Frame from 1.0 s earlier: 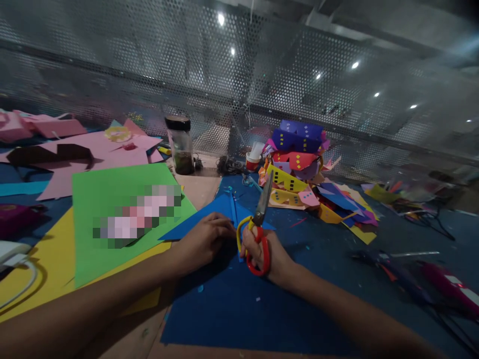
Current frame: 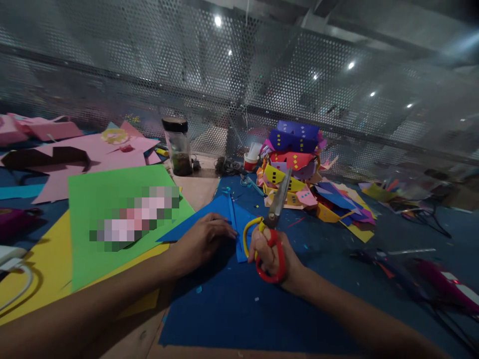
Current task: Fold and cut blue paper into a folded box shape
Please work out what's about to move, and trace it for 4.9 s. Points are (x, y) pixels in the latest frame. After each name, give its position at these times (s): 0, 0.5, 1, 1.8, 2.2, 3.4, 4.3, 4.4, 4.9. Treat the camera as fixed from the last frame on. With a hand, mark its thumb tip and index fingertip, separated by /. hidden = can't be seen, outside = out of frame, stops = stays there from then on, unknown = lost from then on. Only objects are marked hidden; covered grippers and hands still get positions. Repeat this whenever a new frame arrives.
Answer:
scissors with red and yellow handles: (270, 224) (265, 226) (260, 230) (259, 230) (272, 224) hidden (261, 229) stops

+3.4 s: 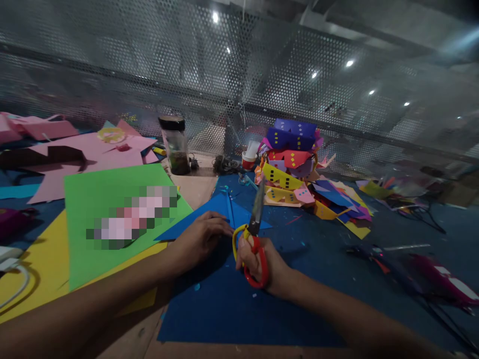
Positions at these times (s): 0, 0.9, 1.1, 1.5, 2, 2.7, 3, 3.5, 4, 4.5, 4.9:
scissors with red and yellow handles: hidden (258, 227) (263, 226) (261, 228) (284, 212) (302, 235) stops
folded blue paper model: (232, 225) (234, 229) (237, 231) (235, 231) (239, 234) (238, 233) (238, 233) (236, 229) (237, 228) (237, 211) (240, 218)
left hand: (221, 235)/(236, 240) (219, 234)/(234, 239) (220, 234)/(235, 238) (219, 234)/(235, 239) (216, 235)/(236, 239) (217, 223)/(229, 228) (216, 228)/(227, 230) (215, 229)/(227, 231) (217, 229)/(227, 229) (233, 234)/(231, 217) (231, 237)/(228, 226)

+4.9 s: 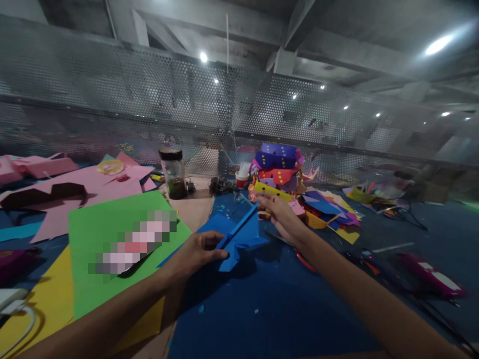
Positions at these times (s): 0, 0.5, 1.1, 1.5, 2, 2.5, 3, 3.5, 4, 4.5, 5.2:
folded blue paper model: (238, 234) (241, 239) (236, 252) (236, 263) (234, 277) (233, 278) (235, 276) (238, 278) (241, 276) (243, 268) (244, 271)
left hand: (231, 254)/(227, 244) (223, 231)/(224, 225) (218, 227)/(212, 224) (223, 236)/(224, 233) (227, 260)/(232, 245) (225, 298)/(237, 250) (230, 294)/(241, 254) (231, 291)/(240, 262) (235, 286)/(240, 260) (236, 276)/(240, 254) (228, 274)/(243, 270)
right hand: (256, 199)/(256, 197) (264, 226)/(263, 225) (256, 266)/(246, 260) (252, 273)/(243, 270) (247, 290)/(243, 287) (246, 295)/(237, 287) (249, 292)/(237, 287) (249, 290)/(240, 292) (252, 273)/(245, 275) (250, 285)/(251, 274) (253, 284)/(249, 280)

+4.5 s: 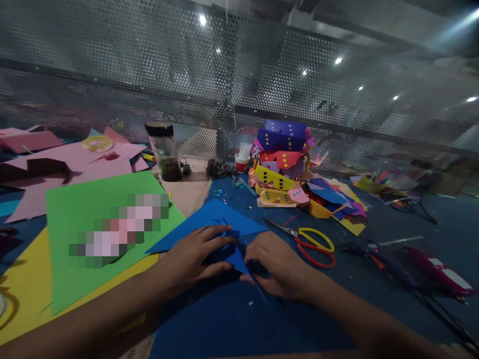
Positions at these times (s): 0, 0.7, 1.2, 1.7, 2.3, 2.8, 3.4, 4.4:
left hand: (230, 266)/(236, 242) (222, 263)/(238, 259) (225, 265)/(242, 270) (225, 266)/(242, 272) (228, 265)/(240, 271) (232, 251)/(237, 242) (229, 250)/(244, 248) (229, 238)/(235, 236)
right hand: (244, 277)/(246, 266) (248, 276)/(244, 271) (247, 272)/(243, 270) (241, 275)/(244, 267) (239, 268)/(247, 266) (237, 265)/(244, 263) (242, 254)/(245, 263) (239, 260)/(245, 261)

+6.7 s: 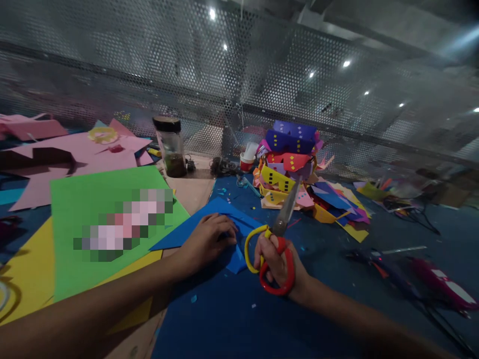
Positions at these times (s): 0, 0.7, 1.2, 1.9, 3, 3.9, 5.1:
scissors with red and yellow handles: (276, 235) (277, 239) (263, 243) (260, 244) hidden (269, 239) (257, 248)
right hand: (255, 237)/(258, 266) (253, 240)/(255, 269) (246, 247)/(248, 277) (241, 255)/(241, 279) unknown

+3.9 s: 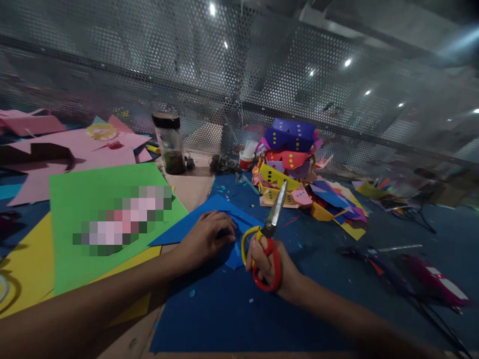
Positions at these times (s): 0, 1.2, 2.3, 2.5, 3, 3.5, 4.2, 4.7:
scissors with red and yellow handles: (266, 233) (254, 243) (265, 233) (275, 220) (299, 232) (319, 238) stops
folded blue paper model: (234, 251) (231, 249) (235, 250) (235, 249) (238, 245) (238, 229) (231, 222) (242, 225)
left hand: (236, 236)/(234, 239) (235, 235)/(234, 238) (237, 236)/(234, 239) (236, 236)/(235, 237) (236, 229)/(234, 232) (232, 222)/(232, 223) (219, 201)/(211, 213) (224, 211)/(220, 215)
right hand: (250, 238)/(250, 270) (235, 252)/(238, 272) (249, 238)/(251, 268) (259, 229)/(267, 252) (296, 233)/(299, 226) (246, 243)/(247, 239) (263, 228)/(262, 228) (271, 218)/(268, 216)

